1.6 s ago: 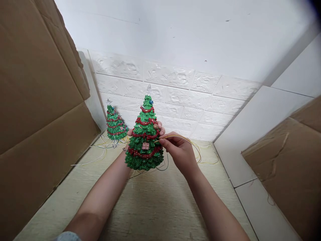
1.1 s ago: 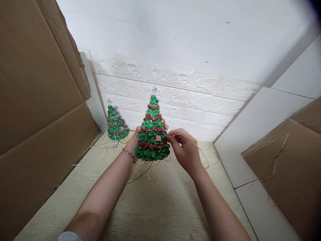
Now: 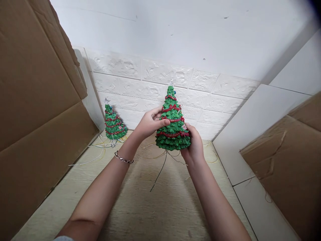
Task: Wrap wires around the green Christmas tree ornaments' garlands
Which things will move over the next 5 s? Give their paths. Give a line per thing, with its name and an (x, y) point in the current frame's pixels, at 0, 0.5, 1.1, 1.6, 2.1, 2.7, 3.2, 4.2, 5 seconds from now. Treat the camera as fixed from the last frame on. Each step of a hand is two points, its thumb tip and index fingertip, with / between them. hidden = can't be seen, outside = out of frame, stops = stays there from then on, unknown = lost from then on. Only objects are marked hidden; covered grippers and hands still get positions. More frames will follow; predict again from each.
green Christmas tree ornament with red garland: (172, 124) (175, 125) (169, 125) (170, 125) (169, 125) (168, 125) (159, 119) (158, 120) (162, 123)
yellow and white wire pair: (205, 145) (203, 134) (199, 134) (197, 138) (195, 140) (196, 144) (179, 136) (168, 135) (171, 132)
left hand: (174, 122)/(174, 111) (176, 126)/(179, 116) (178, 119)/(172, 113) (177, 118)/(172, 114) (177, 118)/(172, 114) (177, 122)/(170, 114) (165, 113)/(161, 109) (166, 117)/(162, 112) (170, 123)/(167, 115)
right hand: (186, 123)/(183, 125) (187, 124)/(189, 127) (181, 125)/(180, 128) (189, 123)/(179, 115) (172, 128)/(184, 111) (181, 127)/(180, 112) (173, 135)/(179, 128) (167, 140)/(162, 126) (169, 132)/(167, 132)

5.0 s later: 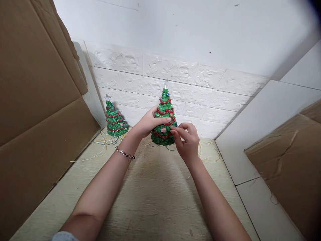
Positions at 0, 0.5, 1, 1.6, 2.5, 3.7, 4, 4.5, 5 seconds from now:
green Christmas tree ornament with red garland: (165, 120) (162, 120) (165, 116) (170, 112) (169, 112) (151, 102) (150, 102) (162, 112) (169, 118)
yellow and white wire pair: hidden hidden (199, 147) (199, 147) (199, 147) (198, 144) (194, 154) (203, 135) (191, 154)
left hand: (172, 120)/(170, 112) (168, 117)/(164, 107) (162, 113)/(166, 106) (162, 109)/(161, 108) unknown
right hand: (172, 129)/(169, 130) (181, 123)/(180, 125) unknown

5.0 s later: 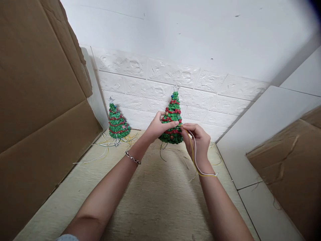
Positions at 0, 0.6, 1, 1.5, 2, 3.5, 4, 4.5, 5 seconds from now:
yellow and white wire pair: (194, 157) (188, 161) (189, 159) (187, 158) (197, 149) (182, 131) (184, 134) (177, 134) (180, 133)
right hand: (183, 129)/(182, 129) (181, 132)/(178, 133) (182, 131)/(179, 131) (178, 131)/(176, 133) (182, 128)/(183, 113) (176, 130)/(177, 128) (182, 127)/(182, 131) (171, 134)/(171, 130) (177, 130)/(177, 133)

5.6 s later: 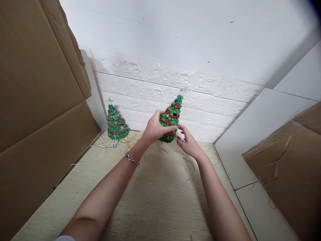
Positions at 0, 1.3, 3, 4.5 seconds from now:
green Christmas tree ornament with red garland: (170, 121) (162, 121) (173, 139) (164, 128)
left hand: (176, 127)/(167, 116) (168, 116)/(166, 117) (177, 135)/(179, 136) (169, 124)/(169, 127)
right hand: (177, 140)/(175, 124) (168, 139)/(171, 126) (178, 132)/(180, 134) unknown

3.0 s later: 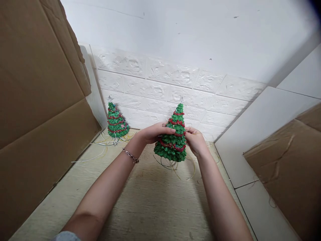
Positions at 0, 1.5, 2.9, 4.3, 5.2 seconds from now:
green Christmas tree ornament with red garland: (173, 137) (165, 127) (164, 123) (167, 124) (163, 120)
yellow and white wire pair: (188, 131) hidden (182, 132) hidden (181, 128)
left hand: (177, 133)/(180, 134) (169, 123)/(170, 126) (170, 121)/(170, 120) (176, 124)/(173, 119) (170, 116)/(167, 114)

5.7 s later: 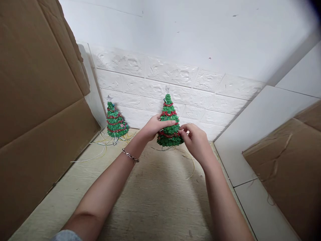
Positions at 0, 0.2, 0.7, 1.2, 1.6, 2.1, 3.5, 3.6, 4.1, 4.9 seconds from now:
green Christmas tree ornament with red garland: (169, 124) (164, 120) (161, 118) (159, 115) (161, 117) (162, 118) (170, 125) stops
yellow and white wire pair: (183, 132) (179, 131) (178, 129) (180, 121) (181, 125) (178, 131) (181, 129) (181, 129) hidden hidden
left hand: (178, 122)/(175, 120) (171, 117)/(170, 116) (167, 112)/(166, 112) (165, 108)/(162, 109) (170, 114)/(165, 110) (170, 116)/(166, 112) (178, 124)/(175, 118) (179, 124)/(176, 119) (177, 120)/(173, 117) (178, 124)/(174, 118)
right hand: (181, 131)/(180, 132) (183, 135)/(185, 131) (186, 132)/(187, 136) (185, 126)/(184, 129) (186, 127)/(184, 129) (178, 132)/(179, 125) (176, 128)/(180, 129) (175, 129)/(180, 127) (165, 134)/(171, 140) (166, 133)/(177, 140)

